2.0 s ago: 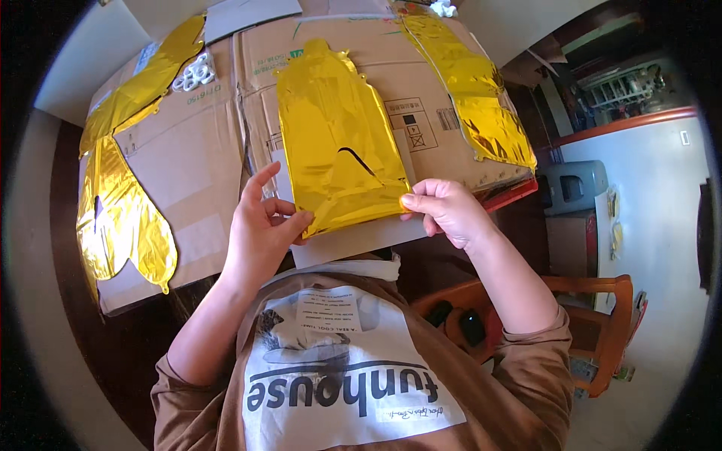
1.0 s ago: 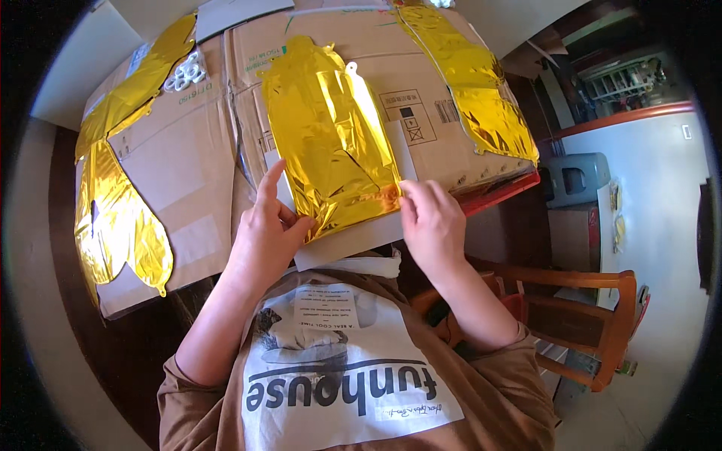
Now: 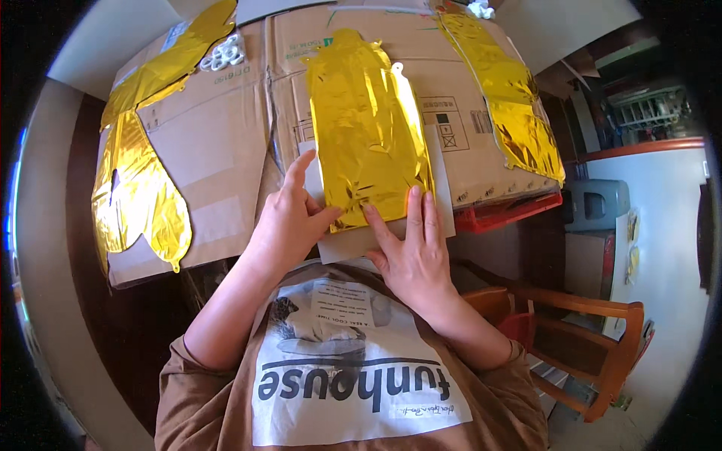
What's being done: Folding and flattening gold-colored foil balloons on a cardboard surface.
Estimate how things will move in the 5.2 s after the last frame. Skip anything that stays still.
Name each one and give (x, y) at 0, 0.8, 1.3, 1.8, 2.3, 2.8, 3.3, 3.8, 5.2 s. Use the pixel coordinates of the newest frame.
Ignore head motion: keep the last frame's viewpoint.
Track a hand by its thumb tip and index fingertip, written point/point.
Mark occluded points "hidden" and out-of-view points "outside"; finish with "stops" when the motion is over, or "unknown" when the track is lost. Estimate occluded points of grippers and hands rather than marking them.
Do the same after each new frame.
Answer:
gold foil balloon: (367, 135) (368, 133) (369, 134) (371, 145) (370, 130) (368, 130) (366, 129) (368, 131) (359, 228)
grey backing card: (375, 197) (375, 197) (375, 197) (375, 197) (375, 197) (375, 197) (375, 197) (375, 197) (358, 292)
left hand: (330, 213)/(308, 157) (340, 213)/(347, 193) (349, 200)/(363, 182) (405, 123)/(420, 112) (357, 179)/(369, 166) (342, 211)/(351, 179) (344, 219)/(351, 180) (326, 169)/(334, 146) (320, 262)/(330, 252)
right hand: (374, 253)/(368, 207) (370, 259)/(366, 208) (366, 262)/(369, 212) (366, 264)/(367, 212) (369, 264)/(368, 210) (374, 263)/(369, 212) (373, 265)/(370, 213) (372, 262)/(369, 212) (418, 281)/(419, 248)

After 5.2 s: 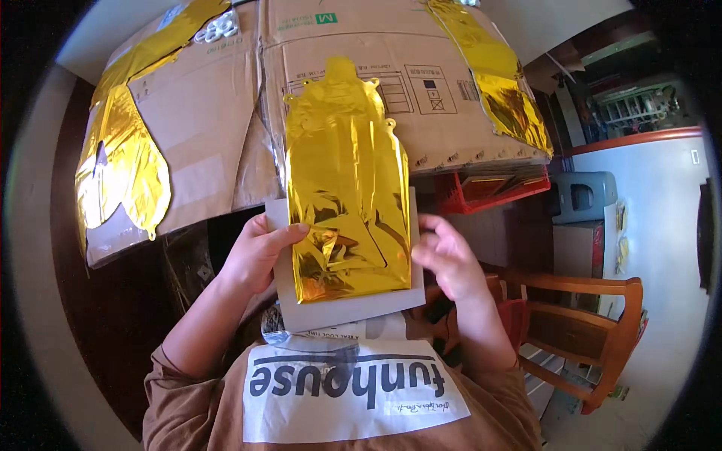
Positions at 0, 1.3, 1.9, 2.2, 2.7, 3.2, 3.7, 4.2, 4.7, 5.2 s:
gold foil balloon: (346, 192) (365, 272) (360, 280) (374, 169) (370, 115) (364, 114) (367, 118) (362, 117) (356, 116) (370, 112)
grey backing card: (346, 262) (364, 295) (359, 283) (371, 191) (369, 137) (359, 139) stops
left hand: (305, 227)/(315, 219) (307, 283)/(303, 237) (287, 258)/(281, 231) (307, 141)/(299, 120) (315, 94)/(299, 58) (334, 102)/(319, 53) (349, 138)/(337, 77) (349, 138)/(336, 75) (352, 134)/(321, 65) (370, 138)/(352, 72)
right hand: (411, 247)/(409, 216) (444, 274)/(445, 241) (435, 243)/(435, 248) (417, 131)/(409, 138) (410, 87)/(425, 78) (380, 125)/(400, 80) (388, 121)/(409, 78) (376, 121)/(394, 76) (375, 127)/(392, 79) (444, 132)/(452, 135)

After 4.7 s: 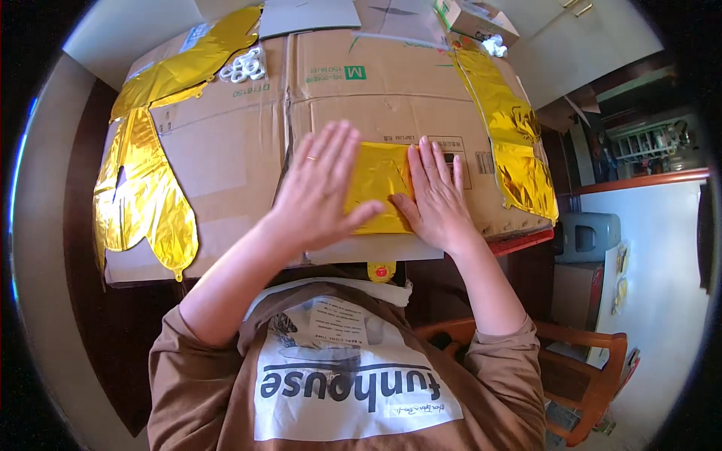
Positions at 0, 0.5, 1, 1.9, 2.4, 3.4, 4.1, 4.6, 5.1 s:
gold foil balloon: (378, 186) (392, 187) (401, 187) (399, 194) (397, 195) (378, 192) (373, 190) (374, 189) (379, 183)
grey backing card: (375, 203) (375, 203) (388, 206) (430, 108) (375, 195) stops
left hand: (373, 207)/(349, 133) (389, 213)/(378, 142) (400, 203)/(400, 144) (399, 202)/(397, 140) (401, 207)/(394, 142) (347, 202)/(344, 145) (348, 203)/(350, 149) (325, 206)/(336, 176) (344, 188)/(355, 175)
right hand: (395, 195)/(416, 146) (458, 207)/(465, 207) (443, 243)/(432, 252) (477, 149)/(479, 149) (453, 209)/(466, 209) (411, 211)/(411, 155) (403, 198)/(407, 149) (401, 222)/(395, 203) (410, 199)/(409, 180)

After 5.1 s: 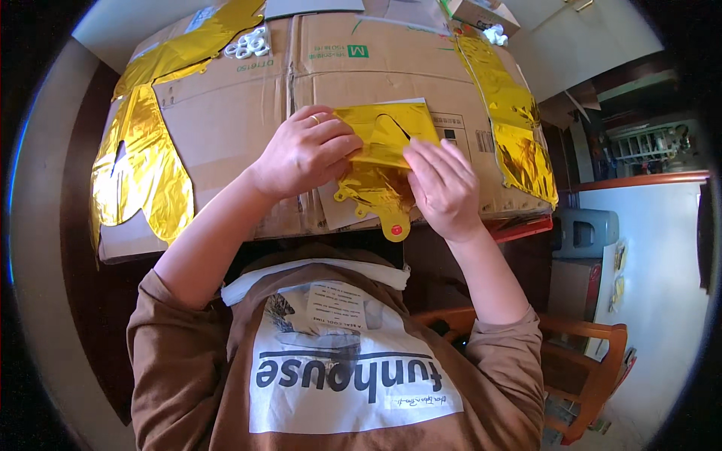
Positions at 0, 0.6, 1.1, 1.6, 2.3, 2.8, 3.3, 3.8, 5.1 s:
gold foil balloon: (380, 152) (388, 148) (383, 116) (384, 111) (392, 125) (374, 129) (377, 123) (380, 118) (374, 115)
small white ribbon roll: hidden hidden hidden hidden hidden hidden (265, 41) (431, 141) hidden
left hand: (345, 158)/(356, 143) (349, 111)/(354, 102) (351, 85)/(351, 75) (352, 80)/(350, 71) (338, 133)/(355, 116) (350, 152)/(360, 139) (350, 153)/(354, 142) (334, 141)/(347, 123) (348, 109)/(349, 83)
right hand: (412, 170)/(410, 150) (418, 222)/(405, 205) (398, 120)/(405, 112) (385, 147)/(396, 132) (427, 176)/(430, 162) (310, 49)/(313, 47) (262, 47)/(270, 43) (439, 141)/(433, 134) (424, 121)/(420, 106)

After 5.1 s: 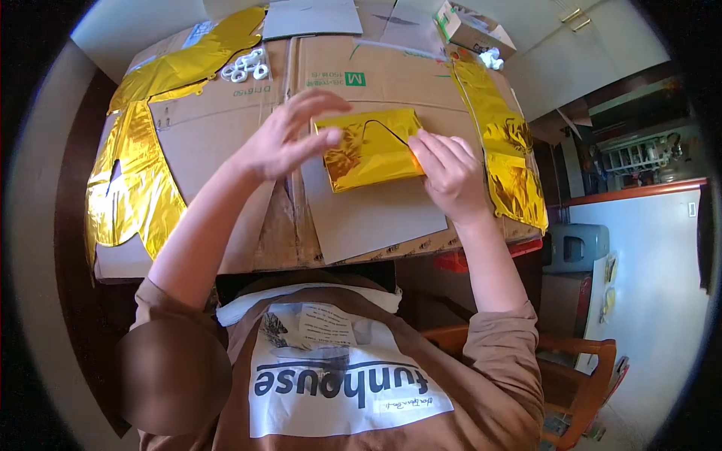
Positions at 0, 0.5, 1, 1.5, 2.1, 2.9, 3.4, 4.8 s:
gold foil balloon: (370, 149) (368, 181) (372, 213) (387, 223) (381, 218) (370, 186) (372, 186) (372, 199)
grey backing card: (372, 197) (368, 198) (375, 227) (388, 232) (383, 232) (372, 208) (375, 202) (369, 206)
left hand: (346, 147)/(347, 116) (370, 148)/(361, 140) (380, 174)/(364, 151) (351, 200)/(347, 163) (340, 203)/(332, 172) (329, 200)/(307, 122) (346, 223)/(321, 144) (349, 235)/(326, 155)
right hand: (420, 156)/(416, 141) (421, 186)/(419, 165) (422, 224)/(421, 205) (430, 228)/(429, 212) (424, 245)/(416, 206) (405, 213)/(427, 179) (400, 146)/(396, 135) (404, 169)/(406, 171)

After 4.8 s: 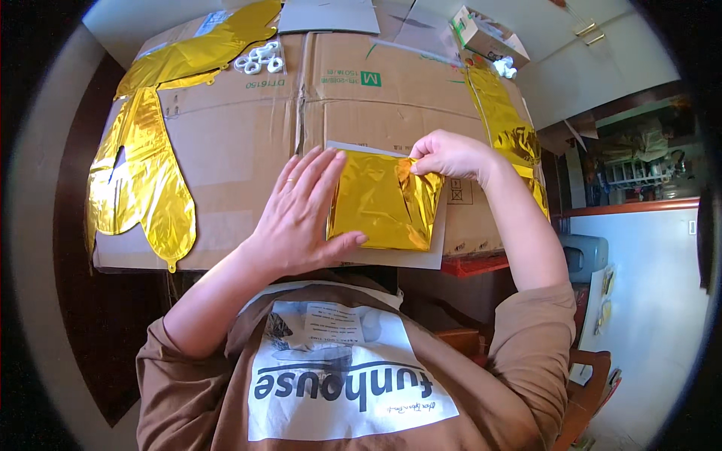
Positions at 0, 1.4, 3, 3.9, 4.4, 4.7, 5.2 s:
left hand: (358, 236)/(339, 154) (363, 225)/(351, 159) (328, 170)/(339, 143) (329, 170)/(340, 146) (330, 167)/(340, 146) stops
right hand: (414, 172)/(416, 174) (420, 173)/(433, 145) (384, 203)/(390, 157) (344, 252)/(340, 206) (343, 251)/(336, 208) (350, 230)/(353, 183) (342, 211)/(355, 163)

